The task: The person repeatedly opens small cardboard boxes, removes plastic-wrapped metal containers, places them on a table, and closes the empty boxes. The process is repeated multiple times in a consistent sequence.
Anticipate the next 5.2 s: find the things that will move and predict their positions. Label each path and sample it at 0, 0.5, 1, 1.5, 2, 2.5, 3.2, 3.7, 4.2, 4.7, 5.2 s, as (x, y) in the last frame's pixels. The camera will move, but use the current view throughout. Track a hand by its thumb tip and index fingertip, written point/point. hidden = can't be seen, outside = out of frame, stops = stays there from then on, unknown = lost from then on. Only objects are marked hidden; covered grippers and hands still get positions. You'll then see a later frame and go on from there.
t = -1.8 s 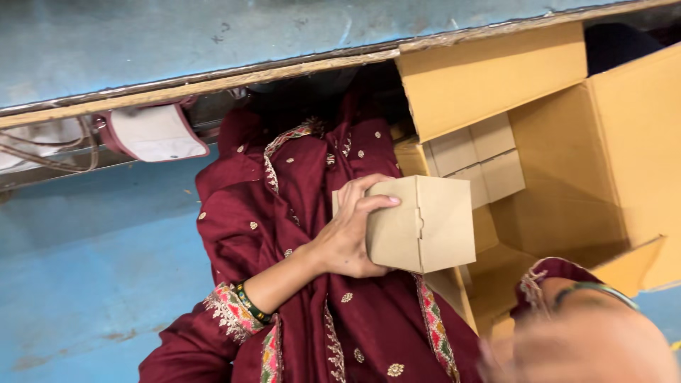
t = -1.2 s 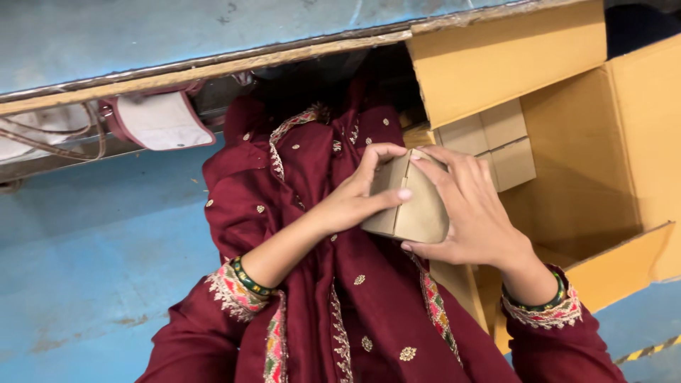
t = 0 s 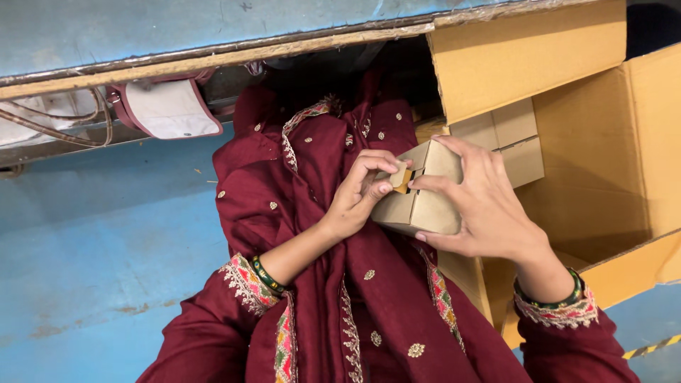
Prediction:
small cardboard box: (420, 191) (449, 204) (453, 192) (442, 193) (441, 201) (431, 224) (407, 204) (406, 206) (402, 210) (400, 208) (375, 196)
black cylindrical metal container: hidden (422, 197) (438, 184) (417, 175) (440, 199) (430, 217) (410, 197) (401, 199) (400, 209) (398, 202) (364, 183)
clear plastic bag: hidden hidden hidden hidden (442, 199) (433, 215) (406, 194) (406, 197) (402, 202) (396, 198) (363, 181)
left hand: (388, 186)/(393, 171) (405, 220)/(419, 188) (416, 223)/(405, 181) (427, 239)/(431, 187) (411, 237)/(424, 248) (435, 189)/(434, 159) (394, 223)/(396, 219) (375, 223)/(364, 211) (407, 276)/(434, 196) (380, 219)/(391, 214) (393, 222)/(390, 207)
right hand: (426, 238)/(419, 184) (505, 267)/(539, 200) (574, 266)/(589, 212) (484, 216)/(488, 178) (462, 276)/(496, 154) (431, 277)/(498, 170) (418, 251)/(456, 163) (410, 256)/(450, 165) (403, 258)/(446, 170) (404, 265)/(442, 167) (371, 242)/(401, 151)

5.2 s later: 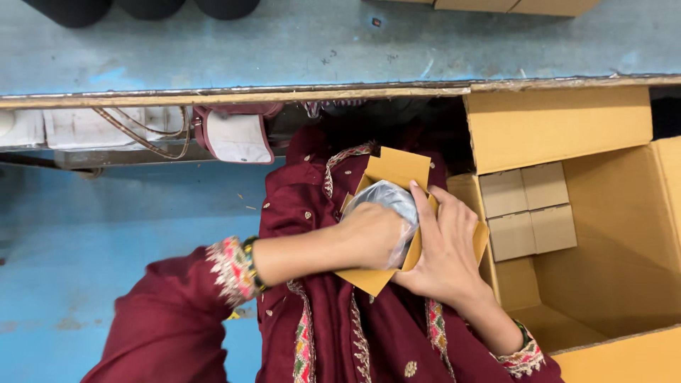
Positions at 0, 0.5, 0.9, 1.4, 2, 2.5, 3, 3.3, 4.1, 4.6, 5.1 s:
small cardboard box: (392, 221) (437, 228) (463, 232) (455, 242) (459, 239) (455, 249) (452, 249) (446, 248) (431, 235) (430, 237) (423, 234)
black cylindrical metal container: (383, 213) (377, 209) (405, 237) (321, 69) hidden hidden hidden hidden hidden hidden hidden
clear plastic bag: (383, 211) (379, 226) (395, 245) (406, 208) (423, 209) (420, 222) (441, 250) (441, 238) (422, 231) hidden hidden
left hand: (406, 252)/(405, 239) (393, 272)/(380, 254) (391, 298)/(391, 283) (309, 148)/(291, 111) unknown
right hand: (383, 265)/(418, 183) (407, 283)/(436, 187) (401, 277)/(449, 194) (464, 254)/(450, 238) (425, 255)/(436, 248) (429, 270)/(441, 262) (475, 256)/(518, 198) (458, 257)/(522, 192) (573, 269)/(571, 229) (412, 295)/(408, 234) (410, 275)/(418, 212)

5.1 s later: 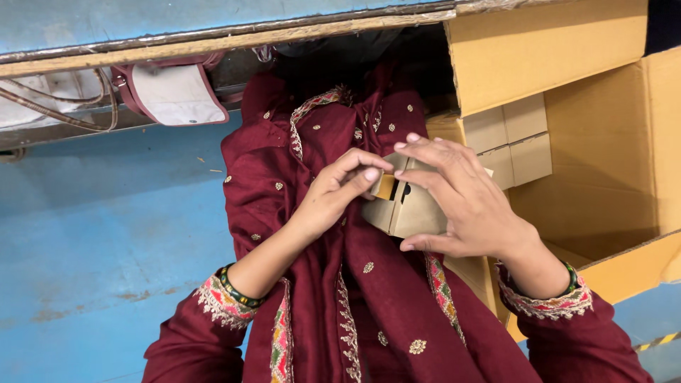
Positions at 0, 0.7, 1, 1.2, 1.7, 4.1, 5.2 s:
large cardboard carton: (575, 165) (575, 165) (575, 165) (575, 165) (575, 165) (575, 165) (543, 219)
left hand: (373, 173)/(388, 167) (394, 182)/(395, 173) (395, 181)/(394, 173) (395, 179)/(396, 172) (391, 176)/(397, 161) outside outside
right hand: (400, 245)/(403, 177) (399, 234)/(414, 173) (400, 233)/(413, 161) (400, 232)/(414, 158) (404, 250)/(413, 151) (587, 51)/(616, 44) (558, 290)/(550, 285)

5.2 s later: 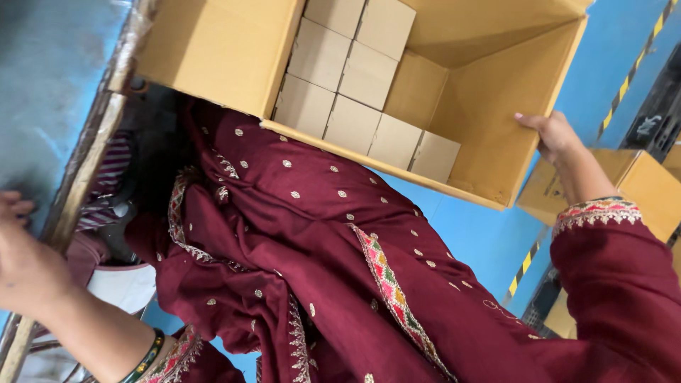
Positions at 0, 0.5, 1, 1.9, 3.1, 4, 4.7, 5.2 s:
small cardboard box: (434, 157) (434, 157) (428, 155) (428, 124) (299, 220) (287, 213) (290, 205) (272, 232)
large cardboard carton: (426, 96) (402, 47) stops
right hand: (512, 108)/(508, 104) (432, 155)/(442, 145) (413, 170)/(432, 113) (428, 149)/(431, 79) (359, 233)/(286, 153) (324, 237)/(257, 196) (327, 228)/(288, 204) (375, 219)/(348, 142)

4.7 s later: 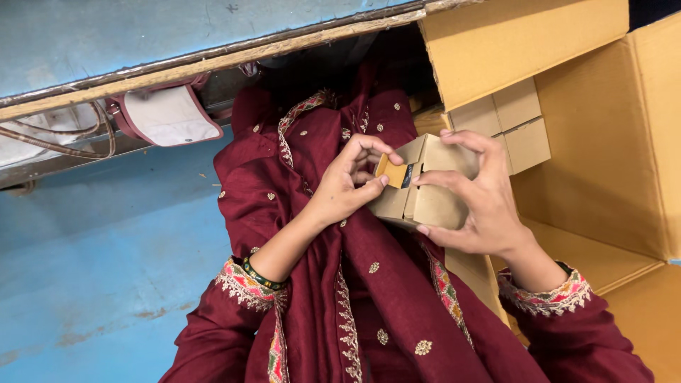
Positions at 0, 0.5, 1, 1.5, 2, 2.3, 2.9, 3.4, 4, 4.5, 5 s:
small cardboard box: (424, 184) (432, 187) (448, 188) (438, 201) (436, 205) (428, 199) (412, 197) (413, 194) (403, 194) (409, 194) (410, 196)
black cylindrical metal container: hidden (408, 177) (447, 197) (442, 204) (431, 204) (426, 192) (415, 194) (409, 191) (400, 197) (409, 198) (405, 193)
clear plastic bag: hidden (409, 177) (449, 197) (444, 204) (434, 203) (428, 189) (409, 187) (419, 182) (395, 187) (414, 189) (386, 177)
left hand: (385, 178)/(387, 151) (370, 182)/(403, 171) (414, 220)/(428, 212) (400, 240)/(415, 240) (436, 178)/(446, 147) (462, 131)/(467, 122) (384, 214)/(387, 208) (368, 206)/(374, 190) (432, 198)/(419, 177) (393, 207)/(406, 205) (311, 113)/(306, 108)
right hand: (421, 226)/(424, 182) (525, 248)/(568, 181) (577, 259)/(576, 189) (468, 282)/(479, 162) (433, 241)/(500, 157) (430, 240)/(507, 166) (414, 244)/(441, 166) (413, 247)/(452, 161) (406, 242)/(452, 161) (408, 242)/(453, 164) (406, 242)/(454, 170)

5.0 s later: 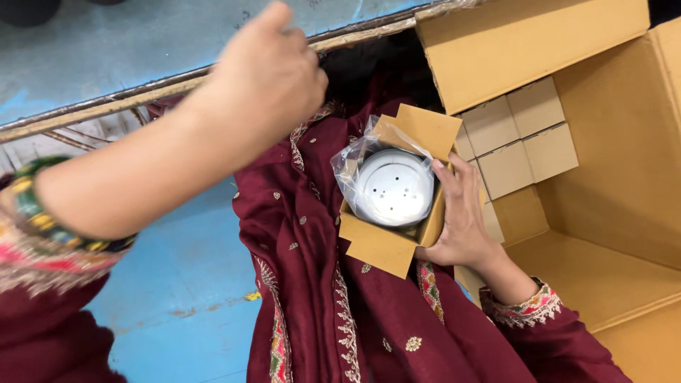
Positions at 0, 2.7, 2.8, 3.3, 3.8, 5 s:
clear plastic bag: (375, 172) (399, 170) (400, 169) (419, 198) (401, 198) hidden
left hand: (294, 108)/(290, 104) (218, 112)/outside (297, 180)/(287, 85) (399, 202)/(400, 197) (353, 272)/(383, 213) (391, 181)/(386, 168)
right hand: (399, 240)/(437, 163) (424, 190)/(419, 176) (420, 191)/(413, 174) (427, 202)/(459, 134) (436, 201)/(431, 174) (443, 227)/(421, 164)

